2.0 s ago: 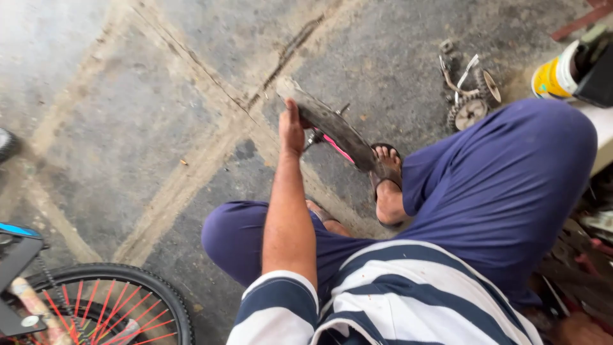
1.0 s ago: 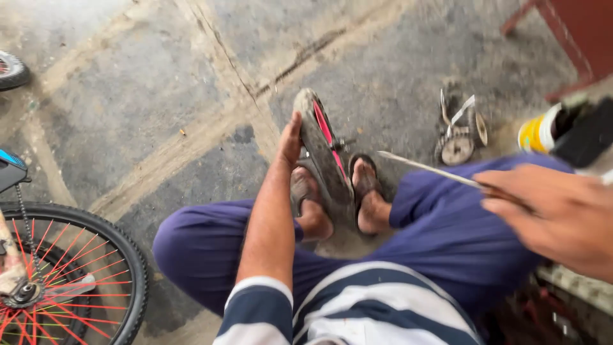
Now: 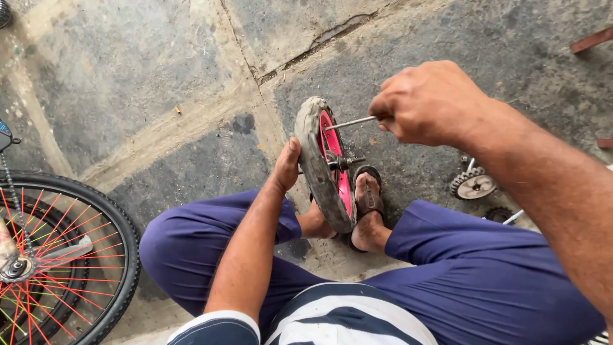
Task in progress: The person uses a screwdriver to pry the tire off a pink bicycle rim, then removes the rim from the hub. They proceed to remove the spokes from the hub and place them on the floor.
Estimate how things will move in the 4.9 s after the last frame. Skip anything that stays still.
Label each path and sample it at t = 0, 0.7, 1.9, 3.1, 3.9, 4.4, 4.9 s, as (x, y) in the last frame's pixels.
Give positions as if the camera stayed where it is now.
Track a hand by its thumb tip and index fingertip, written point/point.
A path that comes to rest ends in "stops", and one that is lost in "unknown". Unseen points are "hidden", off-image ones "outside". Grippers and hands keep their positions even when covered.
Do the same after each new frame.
worn gray tire: (322, 165) (325, 171) (330, 173) (322, 180) (326, 176) (331, 174) (334, 174)
pink bicycle rim with hub: (335, 162) (338, 168) (342, 167) (334, 173) (341, 169) (346, 169) (348, 168)
wooden-handled screwdriver: (369, 119) (359, 117) (348, 112) (294, 106) (311, 94) (369, 104) (373, 113)
left hand: (294, 136)/(318, 137) (299, 152)/(313, 165) (309, 159)/(334, 164) (297, 160)/(299, 151) (327, 149)/(316, 138) (336, 147)/(322, 134) (341, 150)/(323, 134)
right hand: (382, 122)/(376, 116) (374, 114)/(372, 115) (360, 103)/(383, 84) (252, 53)/(260, 62) (255, 66)/(289, 49) (375, 115)/(392, 98) (366, 119)/(393, 100)

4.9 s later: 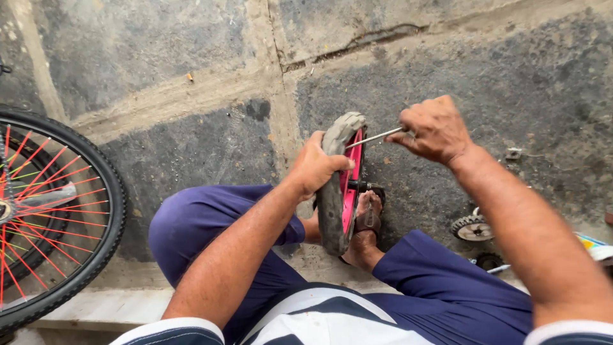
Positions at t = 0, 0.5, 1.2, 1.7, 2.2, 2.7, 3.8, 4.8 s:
worn gray tire: (337, 184) (351, 185) (341, 186) (340, 187) (341, 185) (341, 187) (344, 215) (347, 190)
pink bicycle rim with hub: (352, 182) (366, 174) (357, 182) (355, 186) (355, 184) (356, 181) (361, 213) (363, 178)
wooden-handled screwdriver: (391, 132) (412, 124) (401, 110) (408, 133) (407, 140) hidden hidden (421, 87)
left hand: (350, 164)/(335, 140) (370, 168)/(347, 139) (355, 167)/(337, 141) (353, 170)/(336, 143) (355, 164)/(334, 138) (354, 167)/(332, 146) (352, 187)/(346, 171) (359, 176)/(347, 154)
right hand: (383, 137)/(415, 124) (396, 141)/(435, 123) (407, 118)/(456, 93) (397, 137)/(438, 137) (398, 148)/(432, 153) (373, 119)/(425, 109) (282, 111)/(278, 103) outside/(484, 5)

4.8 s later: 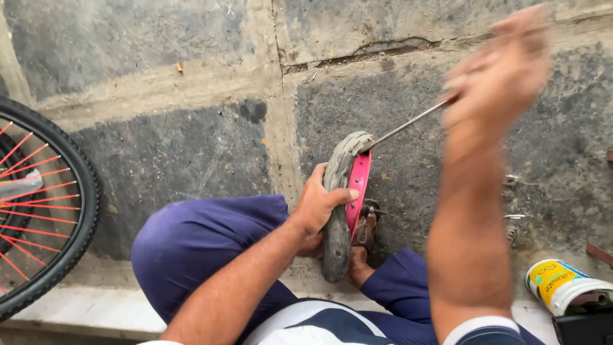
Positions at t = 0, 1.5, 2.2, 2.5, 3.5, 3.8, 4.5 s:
worn gray tire: (341, 205) (339, 204) (328, 207) (322, 211) (334, 179) (330, 174) (325, 176)
pink bicycle rim with hub: (358, 194) (353, 196) (347, 203) (344, 206) (349, 175) (345, 172) (339, 176)
wooden-handled screwdriver: (429, 111) (418, 156) (349, 101) (318, 114) (429, 142) (450, 194) (374, 246)
left hand: (355, 193)/(343, 166) (351, 191)/(339, 161) (336, 195)/(328, 173) (329, 199)/(321, 176) (347, 142)/(337, 137) (343, 150)/(329, 131) (330, 154)/(316, 133)
right hand: (537, 17)/(504, 35) (504, 152)/(472, 153) (342, 33)/(342, 51) (255, 61)/(271, 66) (419, 133)/(426, 127) (529, 167)/(516, 165) (443, 209)/(407, 195)

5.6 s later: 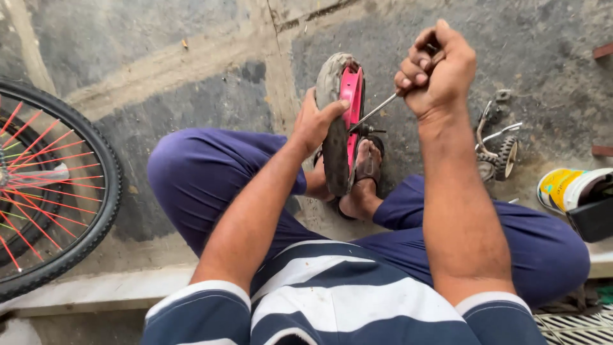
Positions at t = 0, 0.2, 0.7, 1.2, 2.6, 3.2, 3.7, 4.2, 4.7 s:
worn gray tire: (335, 125) (335, 126) (332, 125) (332, 112) (339, 123) (344, 130) (344, 44) (325, 42) (298, 19)
pink bicycle rim with hub: (352, 125) (352, 125) (352, 126) (355, 96) (364, 115) (403, 106) (422, 115) (415, 122) (414, 117)
wooden-handled screwdriver: (388, 101) (381, 99) (391, 116) hidden (407, 152) stops
long red-handled screwdriver: hidden hidden hidden hidden hidden hidden (261, 82) (245, 69) (250, 77)
left hand: (341, 105)/(317, 89) (344, 108)/(321, 90) (336, 106)/(324, 93) (336, 109)/(333, 94) (360, 81)/(343, 66) (351, 98)/(337, 76) (352, 51)/(333, 2) (323, 99)/(342, 72) (301, 73)/(302, 57)
right hand: (440, 22)/(423, 44) (424, 22)/(413, 43) (460, 61)/(438, 74) (339, 121)/(329, 115) (366, 84)/(363, 83) (446, 96)/(431, 107) (457, 103)/(445, 108) (414, 132)/(427, 125) (414, 144)/(429, 142)

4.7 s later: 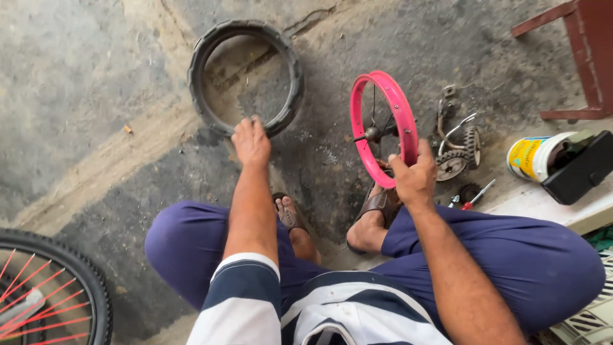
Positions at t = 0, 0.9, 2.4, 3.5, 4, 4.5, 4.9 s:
pink bicycle rim with hub: (382, 130) (354, 117) (355, 121) (287, 77) (244, 50) (285, 74) (278, 77)
long red-handled screwdriver: (213, 148) (233, 169) stops
left hand: (260, 121)/(256, 106) (304, 103)/(303, 98) (352, 119)/(337, 89) (283, 109)/(257, 80) (242, 92)/(208, 72) (282, 102)/(258, 81) (270, 111)/(245, 92)
right hand: (392, 156)/(405, 149) (393, 141)/(395, 124) (335, 161)/(336, 157) (406, 139)/(408, 137) (402, 134)/(398, 124) (374, 104)/(372, 98) (351, 60)/(349, 60)

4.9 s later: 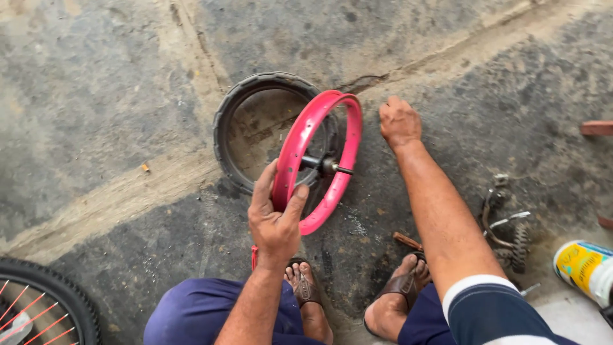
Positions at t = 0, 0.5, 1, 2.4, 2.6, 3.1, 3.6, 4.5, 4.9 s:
pink bicycle rim with hub: (319, 163) (354, 169) (432, 171) (443, 176) stops
left hand: (302, 188)/(277, 161) (326, 173)/(310, 152) (416, 175)/(395, 148) (278, 210)/(274, 203) (276, 209)/(279, 208) (307, 223)/(308, 217) (324, 229)/(323, 236) (313, 228)/(312, 222) (334, 215)/(328, 207)
right hand: (386, 113)/(384, 112) (426, 114)/(426, 115) (531, 137)/(523, 135) (410, 235)/(408, 224) (377, 244)/(371, 236) (342, 255)/(337, 252) (365, 225)/(362, 221) (355, 245)/(352, 242) (346, 211)/(340, 209)

